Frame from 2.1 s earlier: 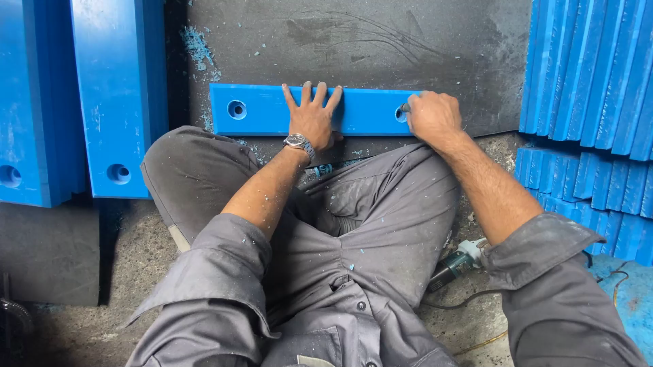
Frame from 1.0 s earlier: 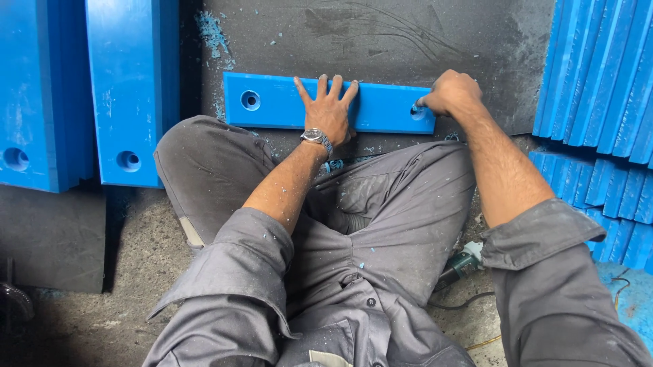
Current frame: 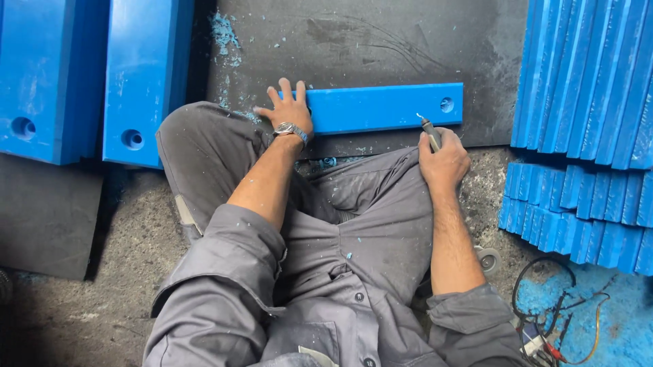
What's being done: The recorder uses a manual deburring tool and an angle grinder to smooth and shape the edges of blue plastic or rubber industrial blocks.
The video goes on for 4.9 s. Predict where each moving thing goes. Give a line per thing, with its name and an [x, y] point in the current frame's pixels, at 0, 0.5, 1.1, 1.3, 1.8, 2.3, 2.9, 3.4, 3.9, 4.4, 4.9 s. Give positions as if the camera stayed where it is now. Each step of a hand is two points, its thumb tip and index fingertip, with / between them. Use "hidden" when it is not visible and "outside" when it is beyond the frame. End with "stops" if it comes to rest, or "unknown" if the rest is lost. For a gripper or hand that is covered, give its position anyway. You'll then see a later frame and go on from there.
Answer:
blue plastic block with two holes: [371, 109] [412, 106] [418, 103] [417, 105] [415, 100] [417, 102] [417, 82] [412, 72] [412, 76] [411, 91] [411, 91]
gray manual deburring tool: [432, 135] [381, 129] [360, 95] [371, 106] [382, 107] [393, 108] [447, 142] [442, 144] [434, 144] [437, 138] [434, 138]
left hand: [307, 113]/[311, 80] [336, 135]/[334, 83] [337, 134]/[335, 84] [335, 135]/[335, 84] [335, 131]/[333, 83] [338, 135]/[335, 83] [349, 124]/[346, 124] [340, 97]/[321, 68] [339, 125]/[327, 83] [330, 119]/[341, 106] [332, 88]/[324, 67]
right hand: [425, 133]/[437, 132] [377, 133]/[383, 118] [357, 99]/[363, 91] [363, 105]/[374, 97] [343, 114]/[353, 112] [394, 106]/[397, 120] [462, 138]/[440, 134] [454, 140]/[435, 138] [446, 140]/[428, 137] [449, 134]/[430, 132] [444, 134]/[428, 133]

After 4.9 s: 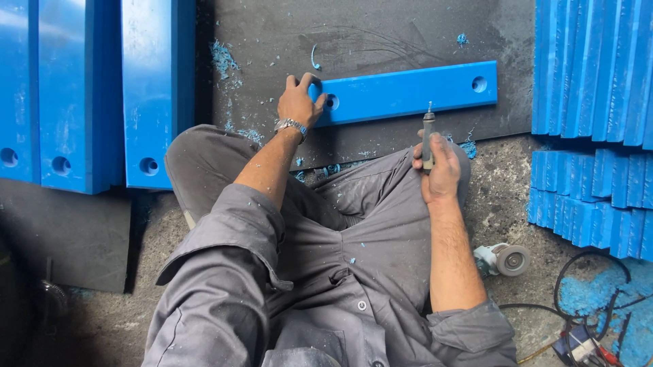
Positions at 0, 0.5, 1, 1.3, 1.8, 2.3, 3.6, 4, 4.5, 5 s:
blue plastic block with two holes: [404, 93] [403, 92] [399, 88] [400, 88] [393, 89] [393, 82] [416, 116] [319, 152] [98, 104] [88, 70]
gray manual deburring tool: [428, 139] [407, 131] [336, 96] [339, 94] [343, 91] [347, 88] [431, 139] [361, 144] [130, 73] [260, 132]
left hand: [324, 98]/[314, 78] [325, 99]/[315, 77] [333, 129]/[309, 69] [336, 127]/[313, 71] [335, 128]/[312, 74] [337, 129]/[311, 76] [352, 171]/[323, 121] [280, 243]/[240, 184] [132, 214]/[47, 211] [153, 177]/[95, 171]
right hand: [438, 134]/[423, 135] [411, 132]/[406, 133] [344, 105]/[350, 95] [329, 97]/[332, 94] [332, 82]/[330, 70] [351, 94]/[371, 91] [420, 121]/[404, 131] [348, 127]/[344, 127] [136, 78]/[168, 86] [261, 133]/[259, 133]

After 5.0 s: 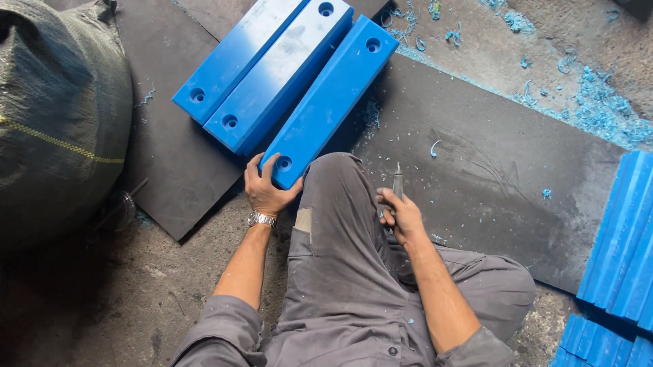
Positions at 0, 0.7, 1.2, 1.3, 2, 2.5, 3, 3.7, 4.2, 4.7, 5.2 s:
blue plastic block with two holes: [329, 102] [326, 95] [340, 77] stops
gray manual deburring tool: [397, 189] [411, 215] [435, 235] [429, 236] [461, 256] [492, 275] [492, 275] hidden hidden hidden hidden
blue plastic block with two holes: hidden hidden hidden hidden outside outside outside [533, 219] [542, 233] [559, 235] [586, 251]
left hand: [300, 178]/[277, 154] [299, 177]/[281, 160] [428, 216]/[424, 200] [452, 241]/[449, 226] [517, 321]/[516, 308] outside [504, 351]/[496, 341] [477, 248]/[478, 250] [468, 253]/[465, 253] [481, 244]/[478, 241] [533, 257]/[507, 233]
right hand: [387, 191]/[379, 192] [397, 214]/[396, 218] [436, 241]/[444, 230] [439, 236]/[440, 230] outside outside outside [509, 229]/[493, 221] outside outside outside

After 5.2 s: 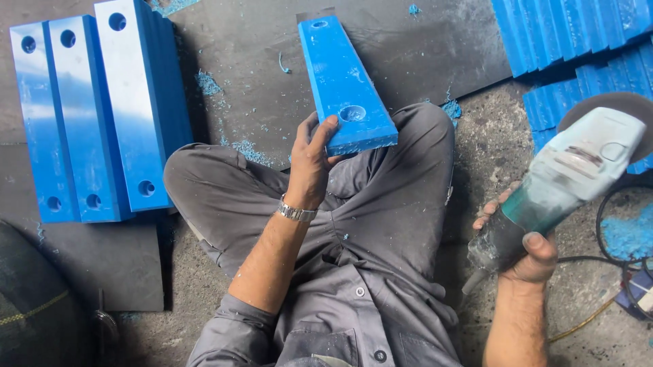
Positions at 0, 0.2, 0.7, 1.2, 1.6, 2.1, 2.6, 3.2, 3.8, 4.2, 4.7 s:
blue plastic block with two holes: [342, 80] [336, 77] [315, 56] [331, 64] stops
angle grinder: [551, 189] [512, 189] [439, 182] [436, 171] [437, 163] [400, 165] [389, 172] [425, 171] [440, 173] [394, 173] [373, 178]
left hand: [328, 121]/[323, 111] [323, 111]/[309, 89] [327, 102]/[312, 57] [351, 100]/[356, 70] [347, 100]/[356, 72] [349, 93]/[355, 66] [348, 94]/[355, 67] [354, 102]/[359, 76] [352, 100]/[358, 74] [354, 102]/[359, 73] [358, 101]/[357, 72]
right hand: [528, 234]/[515, 188] [530, 238]/[501, 173] [443, 199]/[441, 168] [429, 191]/[436, 166] [424, 186]/[431, 166] [392, 199]/[402, 179] [385, 202]/[396, 179] [416, 190]/[420, 172] [432, 189]/[437, 169] [391, 199]/[397, 182] [384, 206]/[391, 188]

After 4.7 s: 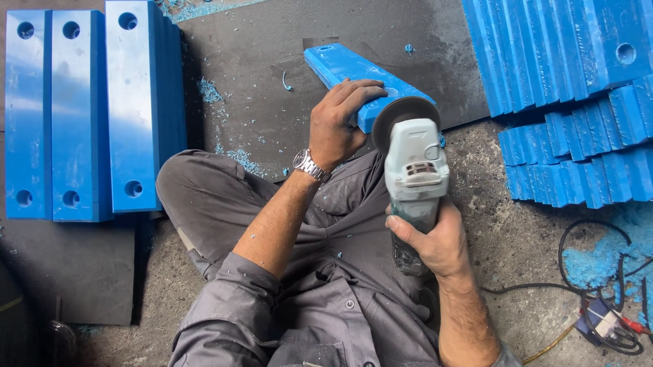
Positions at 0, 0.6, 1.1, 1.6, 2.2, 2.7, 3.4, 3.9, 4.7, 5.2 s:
blue plastic block with two holes: [362, 82] [363, 83] [362, 97] [357, 95] [357, 99] [357, 101] [356, 102] [361, 76] [319, 113] [341, 119]
angle grinder: [414, 187] [407, 190] [425, 221] [481, 217] [432, 219] [442, 235] [479, 226] [531, 225] [465, 149] [439, 116]
left hand: [376, 118]/[382, 92] [385, 124]/[384, 97] [380, 143]/[383, 120] [379, 147]/[381, 123] [380, 153]/[382, 129] [380, 160]/[384, 136] [375, 162]/[385, 142] [348, 80]/[354, 60] [351, 111]/[355, 96] [278, 138]/[270, 128]
right hand: [394, 219]/[399, 203] [386, 224]/[396, 201] [411, 258]/[414, 234] [463, 236]/[453, 225] [416, 256]/[413, 238] [434, 267]/[428, 249] [469, 243]/[452, 242] [528, 240]/[512, 228] [452, 162]/[463, 146] [424, 133]/[442, 121]

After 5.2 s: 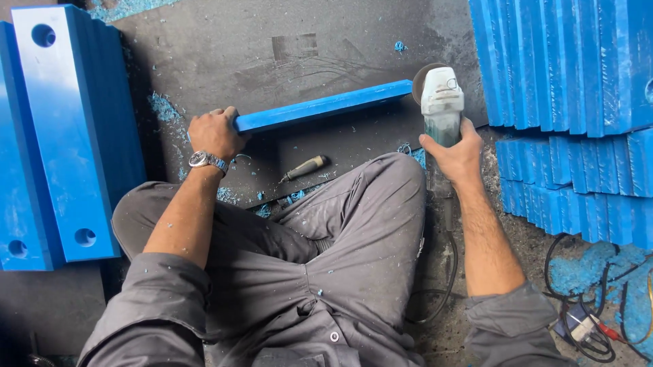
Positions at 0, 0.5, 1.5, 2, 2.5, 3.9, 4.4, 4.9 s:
blue plastic block with two holes: [321, 106] [320, 107] [352, 98] [348, 96] [345, 94] [342, 88] [339, 89] [344, 92]
angle grinder: [441, 117] [388, 116] [453, 105] [352, 118] [342, 122] [259, 133] [301, 141] [293, 141]
left hand: [245, 133]/[233, 121] [249, 129]/[239, 119] [275, 123]/[269, 115] [273, 123]/[266, 112] [253, 128]/[250, 112] [250, 127]/[244, 105] stops
right hand: [422, 138]/[443, 121] [380, 144]/[408, 113] [433, 123]/[452, 110] [343, 148]/[367, 113] [331, 149]/[355, 116] [255, 164]/[276, 124] [290, 164]/[313, 138] [282, 166]/[305, 138]

